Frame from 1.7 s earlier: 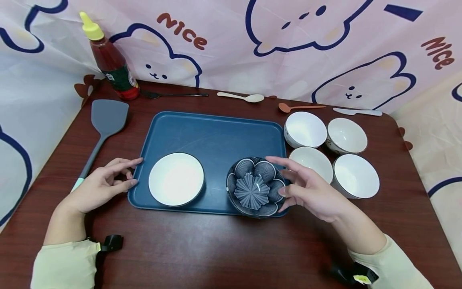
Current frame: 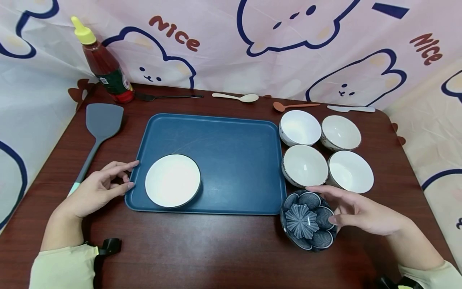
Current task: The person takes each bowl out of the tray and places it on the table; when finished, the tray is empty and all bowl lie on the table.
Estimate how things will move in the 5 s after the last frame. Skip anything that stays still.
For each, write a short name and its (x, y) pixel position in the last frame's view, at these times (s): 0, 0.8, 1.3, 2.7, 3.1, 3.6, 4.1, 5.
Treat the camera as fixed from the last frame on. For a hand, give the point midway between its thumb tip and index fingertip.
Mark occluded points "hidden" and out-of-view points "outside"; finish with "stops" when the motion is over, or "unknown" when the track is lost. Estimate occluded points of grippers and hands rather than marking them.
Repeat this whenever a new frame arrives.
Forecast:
right hand: (316, 203) (316, 200) (317, 197) (299, 179) (270, 172) (239, 164) (209, 162) (185, 166)

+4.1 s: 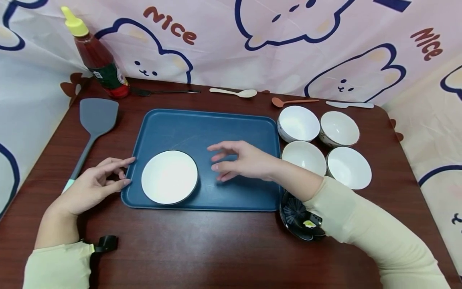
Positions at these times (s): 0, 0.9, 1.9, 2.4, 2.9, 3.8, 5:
white bowl with dark rim: (170, 177) (170, 178) (179, 171) (197, 170) (224, 169) (275, 182) (355, 208)
right hand: (206, 159) (182, 163) (192, 157) (209, 156) (237, 154) (286, 167) (369, 193)

